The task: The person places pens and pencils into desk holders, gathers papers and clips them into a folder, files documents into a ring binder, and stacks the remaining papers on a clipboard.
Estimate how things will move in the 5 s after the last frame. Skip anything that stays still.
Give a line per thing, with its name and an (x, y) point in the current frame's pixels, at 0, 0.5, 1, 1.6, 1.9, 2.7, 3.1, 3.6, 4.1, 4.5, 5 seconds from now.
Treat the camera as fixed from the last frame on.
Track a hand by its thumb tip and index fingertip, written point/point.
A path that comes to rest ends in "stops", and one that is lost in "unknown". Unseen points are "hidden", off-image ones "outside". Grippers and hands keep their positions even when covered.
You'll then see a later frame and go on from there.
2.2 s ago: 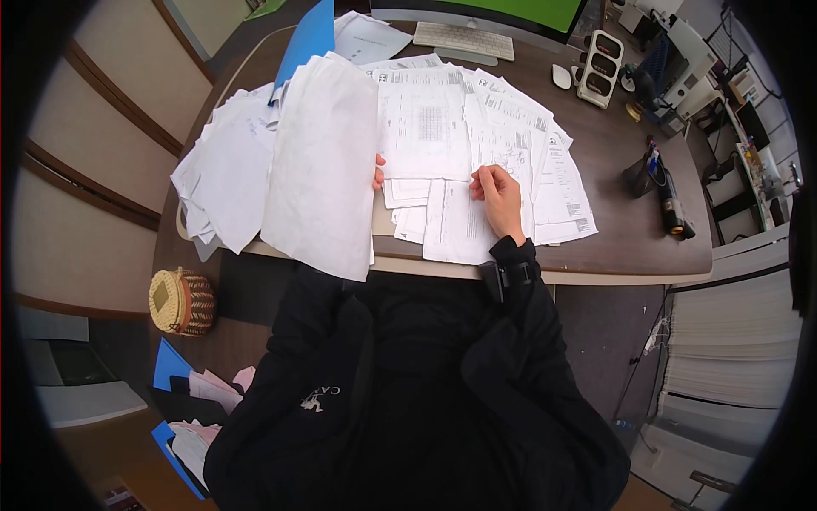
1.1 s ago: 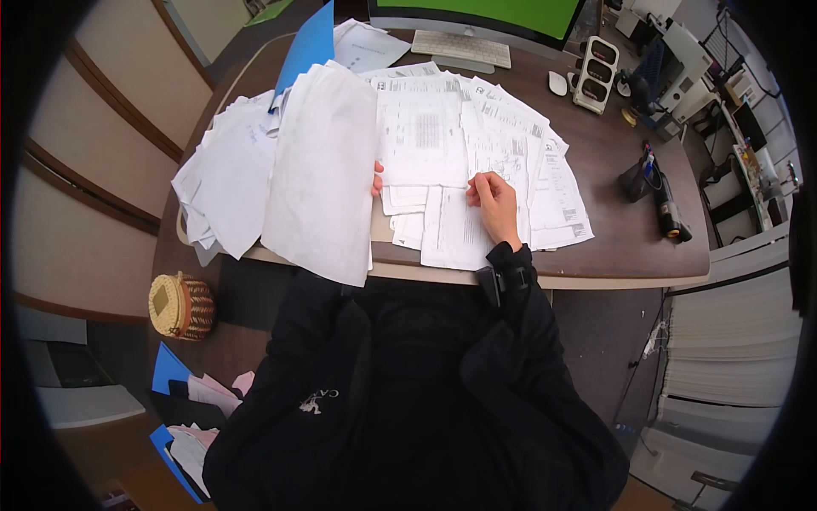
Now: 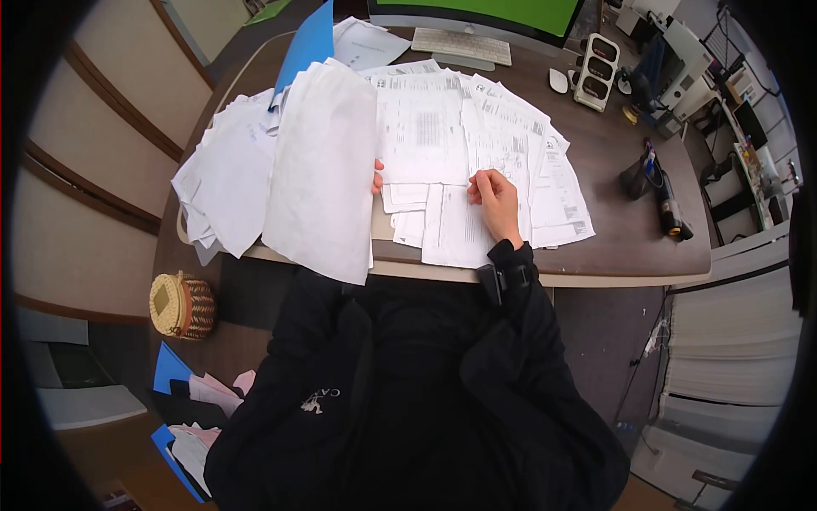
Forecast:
sheet with dense technical drawing: (480, 184) (480, 184) (480, 184) (480, 184) (480, 184) (480, 184) (480, 184) (508, 180) (518, 183) (519, 190) (574, 170)
left hand: (366, 189)/(377, 177) (367, 183)/(377, 171) (367, 189)/(377, 176) (370, 185)/(379, 172) (370, 185)/(379, 172) (370, 187)/(379, 171) (375, 192)/(384, 175) (372, 194)/(381, 177) (372, 195)/(381, 177) (375, 193)/(384, 175) (380, 179)/(389, 161)

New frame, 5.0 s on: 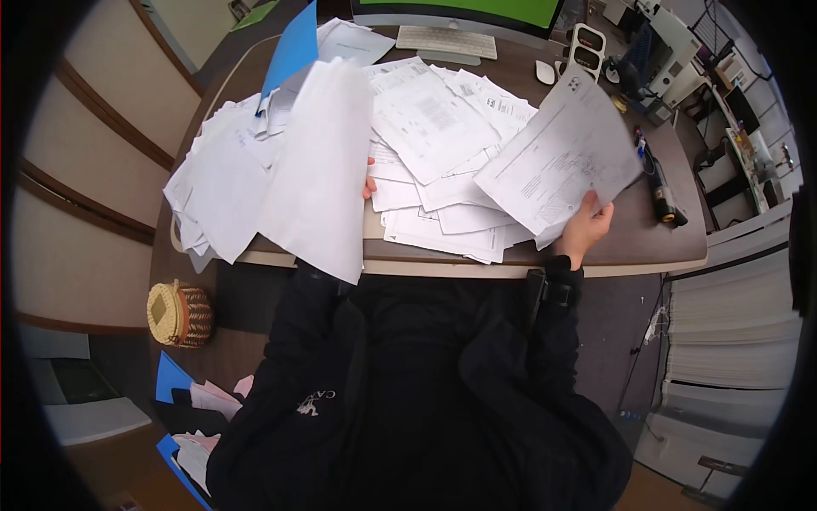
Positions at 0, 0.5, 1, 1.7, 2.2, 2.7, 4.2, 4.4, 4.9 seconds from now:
thick stack of white papers: (320, 170) (414, 199) (412, 193) (408, 189) (410, 190) (399, 180) (411, 192) (406, 187) (405, 187)
sheet with dense technical drawing: (562, 160) (515, 165) (411, 180) (406, 178) (404, 181) hidden hidden hidden hidden
sheet with gray grid drawing: (431, 121) (431, 121) (431, 121) (496, 109) (495, 135) (400, 165) hidden hidden hidden
sheet with annotated square floor plan: hidden hidden hidden hidden hidden (471, 143) (412, 170) (403, 178) (404, 179)
left hand: (368, 178)/(376, 160) (377, 171)/(386, 162) (365, 167)/(362, 156) (358, 165)/(346, 140) (362, 160)/(364, 143) (354, 165)/(345, 146) (363, 163)/(358, 144) (365, 170)/(359, 149) (363, 170)/(353, 147)
right hand: (592, 192)/(594, 189) (530, 180)/(533, 173) (480, 149)/(486, 151) (555, 131)/(558, 130) (557, 175)/(559, 172) (500, 152)/(511, 157) (458, 178)/(466, 166) (467, 172)/(474, 172) (531, 170)/(553, 174)

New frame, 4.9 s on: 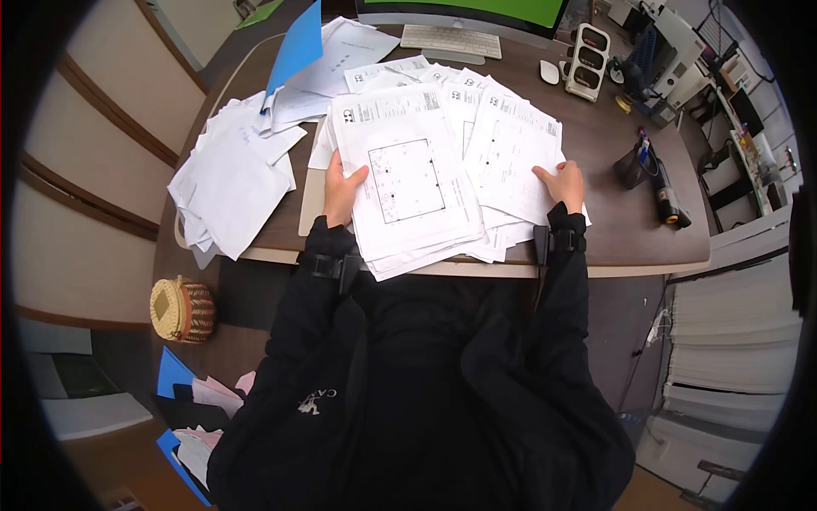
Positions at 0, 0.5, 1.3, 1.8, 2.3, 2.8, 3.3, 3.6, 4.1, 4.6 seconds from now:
thick stack of white papers: (408, 185) (409, 185) (411, 189) (412, 188) (413, 187) (415, 188) (394, 169) (355, 160) (391, 169) (386, 165)
sheet with faint dotted plan: (513, 156) (570, 118) (410, 182) (414, 181) (413, 181) hidden hidden hidden hidden hidden
sheet with square floor plan: hidden (489, 153) (489, 153) (509, 148) (527, 119) (423, 180) (394, 168) (393, 169) (390, 169) (383, 167)
sheet with colored diagram: hidden hidden hidden hidden hidden hidden hidden (429, 128) (478, 115) (491, 96)
left hand: (366, 168)/(357, 145) (366, 169)/(344, 134) (369, 168)/(357, 144) (368, 168)/(359, 144) (366, 167)/(349, 130) (364, 168)/(358, 141) (349, 163)/(339, 139) (333, 166)/(328, 143) (344, 163)/(337, 137) (340, 164)/(334, 137)
right hand: (534, 169)/(557, 173) (590, 143)/(594, 146) (516, 153)/(535, 159) (544, 161)/(552, 166) (559, 156)/(555, 160) (470, 181)/(478, 182) (503, 151)/(512, 159) (461, 148)/(488, 156) (511, 138)/(515, 139) (527, 143)/(527, 146)

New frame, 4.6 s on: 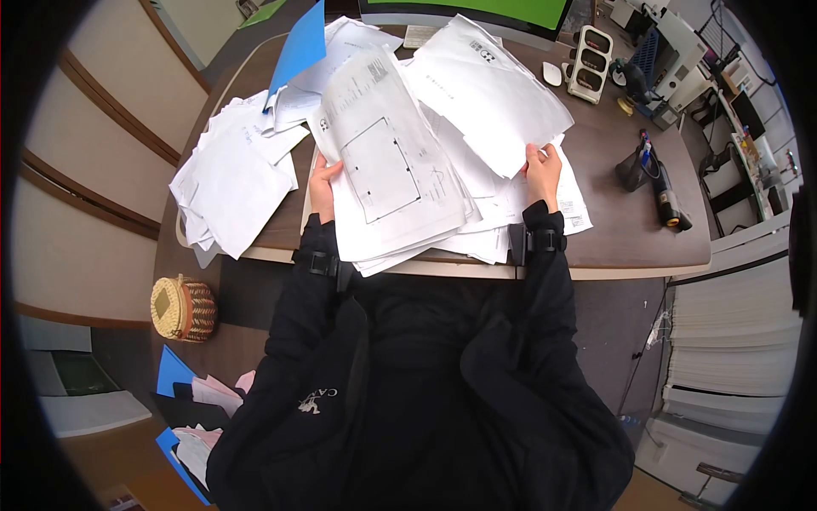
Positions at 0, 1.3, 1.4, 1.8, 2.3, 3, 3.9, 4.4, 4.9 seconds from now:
thick stack of white papers: (388, 166) (388, 171) (386, 170) (388, 169) (385, 170) (386, 169) (294, 194) (293, 198) (293, 202)
sheet with colored diagram: (493, 97) (445, 127) (447, 126) (462, 131) (494, 103) (505, 138) (438, 120) (384, 147) (403, 138)
left hand: (342, 164)/(336, 137) (342, 166)/(343, 139) (342, 166)/(343, 140) (341, 166)/(342, 140) (338, 167)/(341, 141) (336, 166)/(339, 141) (303, 161)/(322, 144) unknown
right hand: (529, 145)/(529, 148) (459, 154)/(473, 150) (470, 151)/(477, 148) (497, 155)/(499, 141) (527, 159)/(537, 144) (562, 158)/(562, 157) (465, 158)/(476, 149) (406, 200)/(410, 178) (424, 181)/(435, 157)

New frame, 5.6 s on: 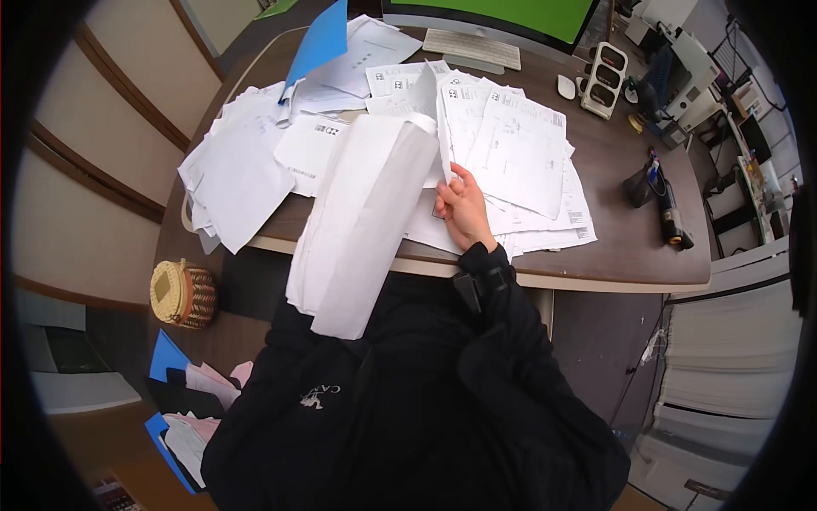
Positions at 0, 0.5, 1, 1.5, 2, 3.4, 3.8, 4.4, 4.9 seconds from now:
thick stack of white papers: (361, 220) (331, 216) (363, 191) (398, 196) (426, 203) (432, 199) stops
sheet with colored diagram: (437, 121) (373, 114) (329, 141) stops
sheet with faint line drawing: (518, 152) (518, 152) (518, 152) (537, 144) (599, 143) (435, 192) (434, 194) hidden hidden
sheet with faint table drawing: hidden hidden hidden hidden (498, 140) (508, 141) (575, 132) (428, 180) (428, 180)
left hand: (321, 168)/(343, 150) (347, 166)/(366, 151) (362, 172)/(377, 158) (383, 174)/(392, 161) (399, 178)/(402, 164) (397, 175)/(395, 155) (398, 176)/(395, 155) (393, 164)/(364, 120) (392, 172)/(365, 133)
right hand: (440, 185)/(446, 166) (398, 180)/(395, 167) (542, 166)/(559, 173) (563, 176)/(569, 181) (568, 184)/(566, 179) (548, 166)/(557, 171) (594, 193)/(591, 191) (489, 210)/(493, 193) (526, 165)/(541, 185)

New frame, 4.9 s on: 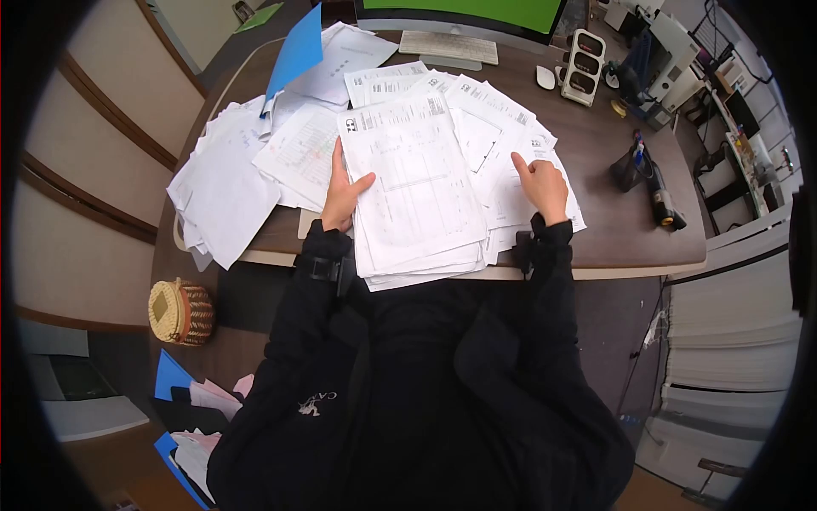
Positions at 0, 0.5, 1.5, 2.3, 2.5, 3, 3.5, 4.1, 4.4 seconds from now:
thick stack of white papers: (414, 195) (415, 201) (418, 213) (418, 200) (417, 200) (403, 191) (412, 194) (393, 178) (403, 193)
sheet with square floor plan: (484, 138) (484, 142) (428, 171) (416, 193) (415, 194) (396, 166) hidden hidden hidden
sheet with text and small drawings: (526, 185) (526, 185) (526, 185) (522, 177) (571, 132) (473, 188) (405, 199) (390, 172) (397, 189)
sheet with black dot markings: hidden hidden (464, 102) (464, 102) (464, 102) (464, 102) (464, 102) (462, 115) (533, 91)
right hand: (508, 159)/(525, 177) (495, 165)/(510, 172) (493, 182)/(496, 176) (550, 181)/(563, 181) (612, 174)/(614, 178) (550, 151)/(550, 152) (461, 117)/(469, 111) (465, 135)/(479, 145) (583, 113)/(586, 114)

